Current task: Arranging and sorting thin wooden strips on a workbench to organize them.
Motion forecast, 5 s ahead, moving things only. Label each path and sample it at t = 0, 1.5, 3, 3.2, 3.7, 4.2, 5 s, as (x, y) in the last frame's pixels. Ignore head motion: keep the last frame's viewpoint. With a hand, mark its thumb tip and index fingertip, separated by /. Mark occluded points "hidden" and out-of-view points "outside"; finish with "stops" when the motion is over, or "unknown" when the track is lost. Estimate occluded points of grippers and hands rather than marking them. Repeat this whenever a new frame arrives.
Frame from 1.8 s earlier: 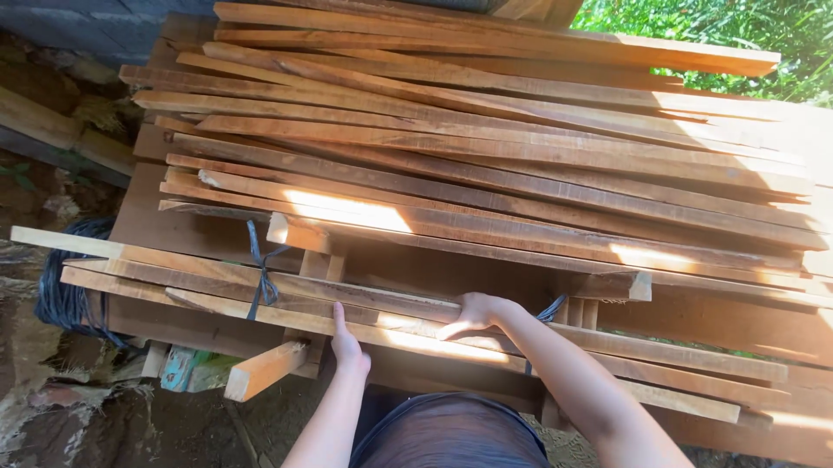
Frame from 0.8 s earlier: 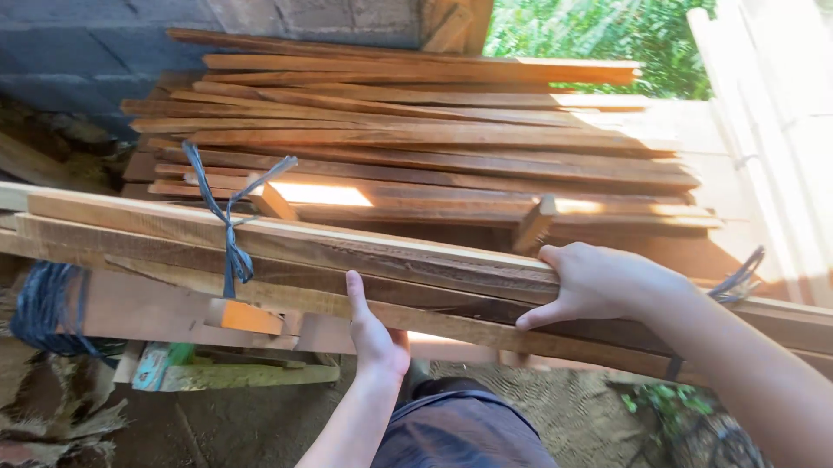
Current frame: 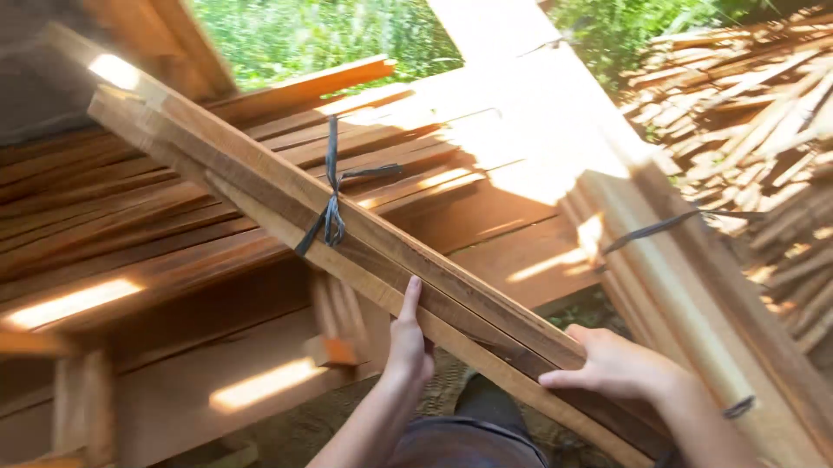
tied bundle of wooden strips: (469, 319) (514, 239) (520, 249) (524, 241) (518, 233) (524, 227) (564, 195)
left hand: (413, 284)/(429, 288) (491, 204)/(471, 211) (506, 227)/(491, 232) (511, 222)/(494, 228) (499, 224)/(478, 217) (515, 244)/(510, 216) (456, 209)/(443, 189)
right hand: (550, 382)/(569, 365) (514, 276)/(518, 281) (496, 283)/(499, 267) (483, 300)/(496, 281) (495, 278)/(499, 264) (513, 280)/(528, 255) (504, 237)/(513, 214)

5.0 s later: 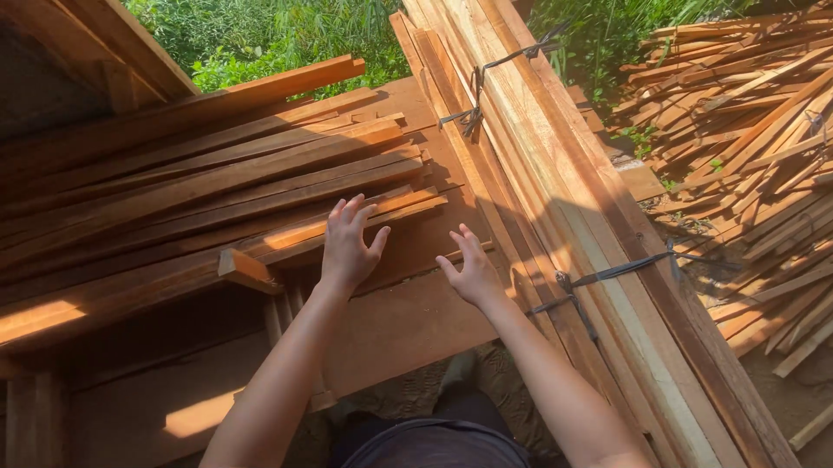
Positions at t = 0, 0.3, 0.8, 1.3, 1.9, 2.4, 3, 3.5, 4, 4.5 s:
thin wooden strip with bark edge: hidden (140, 302) (140, 302) (140, 302) (140, 302) (140, 302) (156, 299) (125, 310) (62, 309) outside
left hand: (386, 230)/(375, 207) (277, 278)/(263, 255) (172, 361)/(162, 340) (109, 395)/(103, 377) (63, 400)/(60, 377) (86, 361)/(82, 335) (102, 359)/(87, 309) (84, 344)/(84, 316) (29, 339)/(16, 309) outside
right hand: (438, 260)/(452, 234) (302, 301)/(313, 265) (209, 352)/(207, 321) (157, 356)/(164, 330) (109, 395)/(125, 366) (144, 341)/(159, 306) (199, 323)/(183, 276) (161, 314)/(154, 293) (153, 303)/(147, 275) (85, 318)/(82, 293)

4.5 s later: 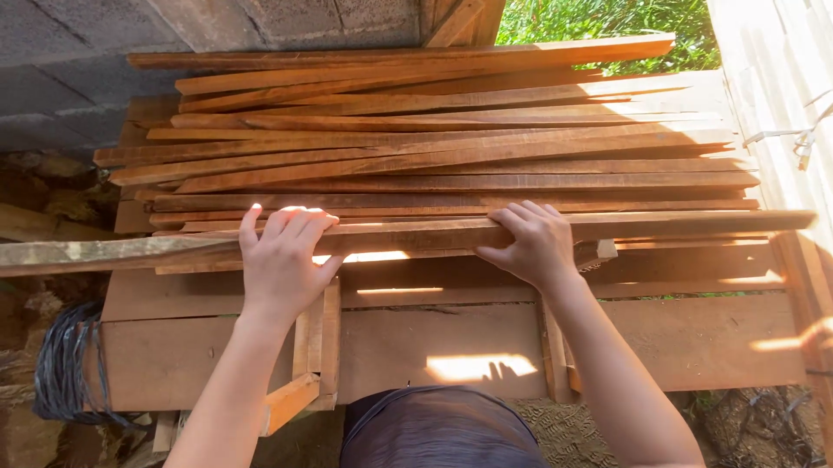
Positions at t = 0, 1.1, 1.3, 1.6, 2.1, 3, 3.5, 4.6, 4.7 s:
thin wooden strip with bark edge: (404, 237) (426, 353) (430, 368) (429, 374) (430, 372) (428, 369) stops
left hand: (342, 247)/(336, 223) (381, 359)/(379, 347) (386, 379)/(380, 363) (394, 381)/(383, 367) (395, 378)/(381, 357) (396, 388)/(382, 374) (395, 392)/(385, 370) (391, 386)/(385, 364) (391, 385)/(385, 366)
right hand: (476, 242)/(492, 220) (464, 359)/(467, 347) (456, 377)/(473, 367) (449, 384)/(470, 374) (457, 378)/(480, 369) (455, 383)/(472, 365) (444, 386)/(465, 370) (447, 377)/(461, 365) (443, 377)/(463, 373)

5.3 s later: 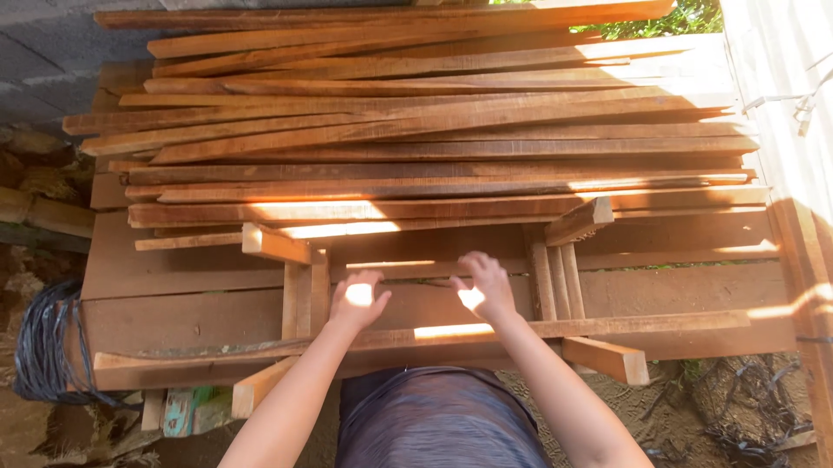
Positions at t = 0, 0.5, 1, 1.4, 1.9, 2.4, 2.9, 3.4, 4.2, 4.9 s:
straight orange wooden strip: (445, 208) (439, 210) (434, 187) (420, 204) (423, 274) (433, 295) (438, 319) stops
left hand: (388, 296)/(381, 280) (378, 241)/(370, 206) (365, 213)/(361, 196) (358, 230)/(348, 211) (370, 285)/(372, 271) (384, 308)/(373, 285) (392, 337)/(375, 309) (392, 342)/(377, 310) (385, 340)/(378, 314) (384, 344)/(381, 312)
right hand: (453, 285)/(458, 263) (472, 236)/(480, 202) (484, 197)/(484, 181) (477, 211)/(497, 213) (465, 278)/(476, 270) (462, 301)/(467, 283) (453, 321)/(461, 307) (439, 330)/(449, 308) stops

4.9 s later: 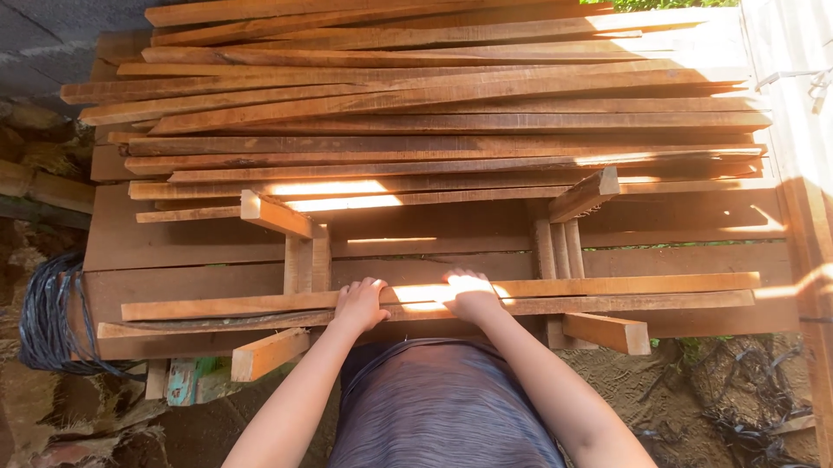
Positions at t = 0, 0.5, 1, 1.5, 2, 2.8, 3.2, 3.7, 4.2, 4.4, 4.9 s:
thin wooden strip with bark edge: (426, 311) (426, 311) (428, 298) (422, 280) (424, 294) (425, 293) (419, 282) (428, 244) stops
straight orange wooden strip: (439, 292) (439, 293) (435, 313) stops
thin wooden strip with pointed end: (463, 166) (463, 166) (463, 166) (463, 166) (463, 166) (463, 166) (463, 166) (463, 166) (442, 170) (443, 170) (432, 163)
left hand: (386, 315)/(384, 284) (381, 325)/(382, 280) (371, 313)/(385, 286) (393, 290)/(386, 271) (405, 318)/(388, 286) (401, 315)/(386, 285) (395, 290)/(385, 275) (401, 205)/(387, 174) (385, 193)/(374, 164) (381, 187)/(376, 163) (387, 188)/(375, 146)
right hand: (439, 302)/(446, 280) (457, 321)/(440, 274) (455, 304)/(462, 301) (440, 286)/(444, 271) (433, 309)/(458, 288) (434, 307)/(454, 289) (439, 287)/(448, 274) (451, 202)/(465, 172) (464, 187)/(475, 160) (470, 187)/(475, 157) (448, 182)/(457, 148)

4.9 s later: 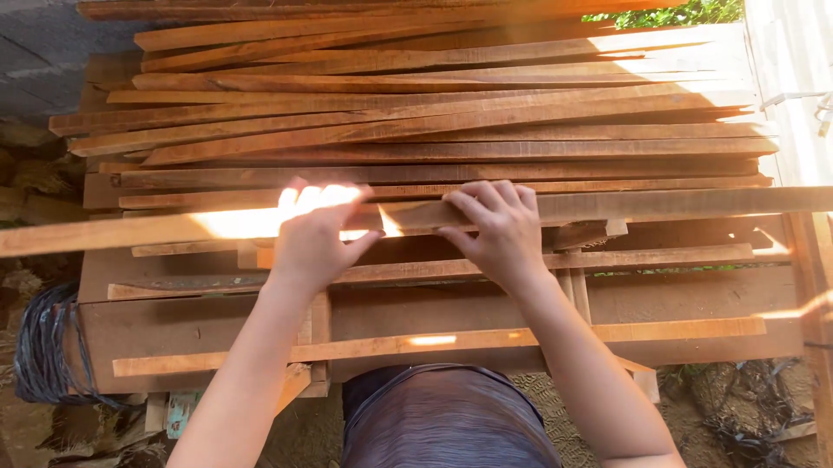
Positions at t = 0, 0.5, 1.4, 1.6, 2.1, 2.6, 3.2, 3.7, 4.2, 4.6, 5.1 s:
thin wooden strip with bark edge: (427, 269) (427, 269) (427, 269) (427, 269) (427, 269) (427, 269) (427, 269) (420, 276) (421, 348) (422, 336) (422, 336)
thin wooden strip with pointed end: (423, 216) (426, 324) (425, 340) (424, 336) (424, 335) (425, 331) (422, 337) (418, 299) (426, 336) (418, 314) (422, 323)
left hand: (378, 237)/(363, 194) (394, 334)/(388, 312) (404, 356)/(389, 320) (404, 355)/(388, 317) (405, 355)/(383, 317) (406, 352)/(385, 318) (403, 355)/(384, 322) (386, 311)/(383, 289) (382, 347)/(377, 330) (389, 326)/(385, 303) (400, 347)/(385, 309)
right hand: (441, 231)/(449, 197) (450, 330)/(461, 307) (447, 327)/(451, 316) (448, 340)/(456, 325) (442, 345)/(452, 324) (439, 343)/(453, 317) (432, 348)/(452, 328) (447, 310)/(452, 286) (435, 350)/(455, 328) (447, 326)/(451, 304) (445, 333)/(454, 314)

